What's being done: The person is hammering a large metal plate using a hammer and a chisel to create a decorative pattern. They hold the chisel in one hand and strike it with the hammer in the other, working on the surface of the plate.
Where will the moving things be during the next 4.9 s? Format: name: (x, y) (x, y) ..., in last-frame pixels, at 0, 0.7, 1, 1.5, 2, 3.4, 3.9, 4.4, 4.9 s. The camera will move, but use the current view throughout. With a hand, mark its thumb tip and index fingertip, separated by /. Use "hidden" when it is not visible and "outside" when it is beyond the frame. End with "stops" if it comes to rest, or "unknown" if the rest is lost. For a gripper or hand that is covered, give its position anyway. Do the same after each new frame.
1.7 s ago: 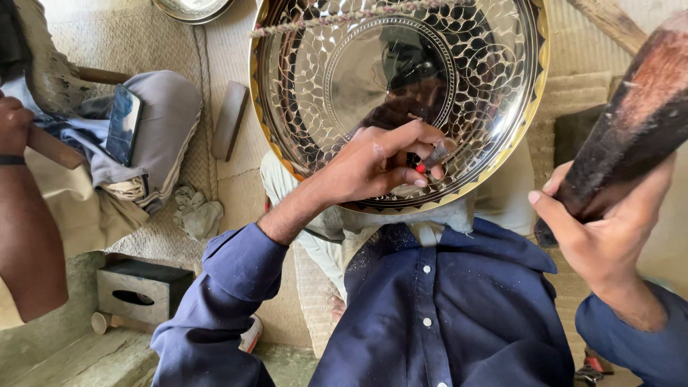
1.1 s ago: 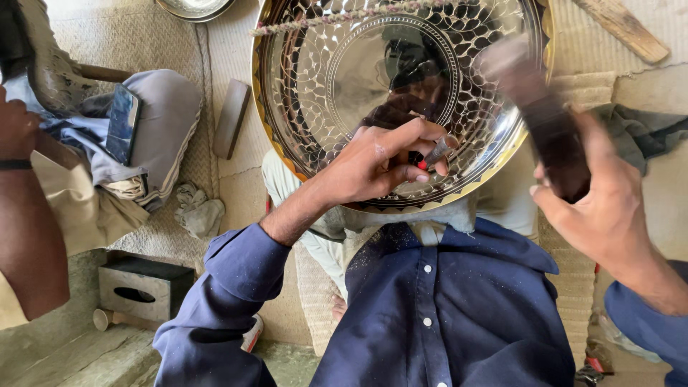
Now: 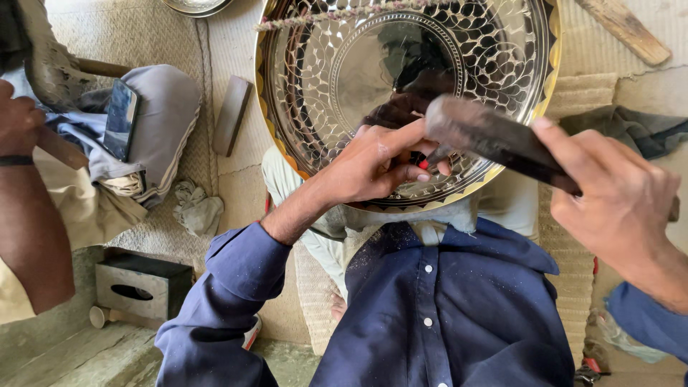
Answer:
dark wooden mallet: (505, 144) (608, 156) (597, 122) (535, 107) (481, 114) (491, 118) (539, 92) (567, 86) (485, 106)
small metal chisel with red band: (432, 158) (413, 125) (421, 148) (422, 138) (420, 144) (424, 147) (425, 149) (414, 130) (417, 134)
left hand: (427, 176)/(453, 138) (414, 151)/(422, 108) (417, 163)/(435, 124) (420, 160)/(429, 117) (420, 161)/(426, 122) (417, 162)/(430, 121) (417, 167)/(432, 129) (412, 154)/(415, 112) (414, 154)/(424, 117)
right hand: (554, 175)/(566, 106) (519, 177)/(570, 156) (528, 179)/(585, 143) (543, 171)/(581, 110) (535, 159)/(550, 89) (548, 158)/(554, 81) (555, 157)/(547, 94) (556, 151)/(622, 81) (548, 149)/(550, 97)

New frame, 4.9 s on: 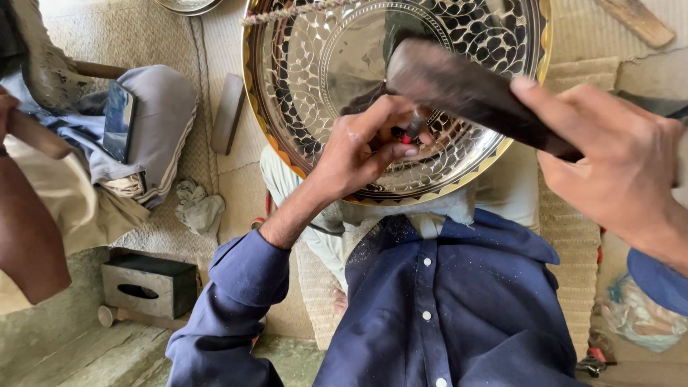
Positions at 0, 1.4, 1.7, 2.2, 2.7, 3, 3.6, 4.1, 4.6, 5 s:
dark wooden mallet: (482, 97) (544, 56) (483, 96) (560, 57) (600, 123) (614, 73) (498, 41) (641, 38) (465, 65) (474, 60)
small metal chisel with red band: (413, 128) (415, 125) (413, 129) (416, 128) (390, 112) (396, 120) (402, 117) stops
left hand: (411, 148)/(420, 111) (412, 144)/(418, 104) (411, 144)/(419, 105) (410, 147)/(420, 106) (405, 135)/(386, 94) (403, 138)/(396, 100) (407, 137)/(399, 104) (402, 130)/(399, 92) (399, 128)/(403, 96) (403, 132)/(405, 97)
right hand: (547, 140)/(548, 85) (548, 128)/(547, 54) (547, 130)/(544, 50) (546, 128)/(548, 49) (516, 160)/(549, 142) (553, 148)/(603, 109) (558, 100)/(526, 19) (560, 90)/(574, 83) (552, 101)/(505, 29) (556, 103)/(516, 31)

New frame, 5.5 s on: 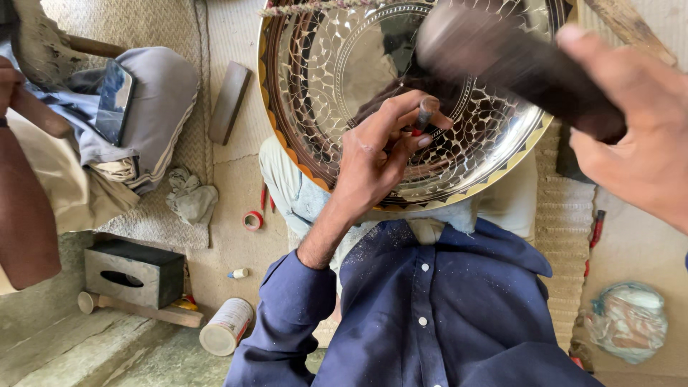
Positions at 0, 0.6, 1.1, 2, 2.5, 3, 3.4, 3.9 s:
dark wooden mallet: (519, 70) (528, 69) (624, 197) (637, 203) (639, 255) (577, 189) (570, 183) (598, 167)
small metal chisel with red band: (421, 120) (410, 120) (426, 143) (454, 183) (454, 185) stops
left hand: (411, 137)/(427, 99) (413, 142)/(423, 103) (410, 341)/(415, 328) (434, 206)/(482, 166) (423, 198)/(486, 170) (426, 202)/(486, 173) (426, 201)/(484, 174) (423, 200)/(479, 174)
right hand: (578, 117)/(557, 40) (578, 132)/(579, 54) (530, 186)/(622, 154) (538, 243)/(574, 222) (583, 249)/(685, 229) (559, 222)/(591, 194) (563, 219)/(591, 179) (577, 221)/(593, 168)

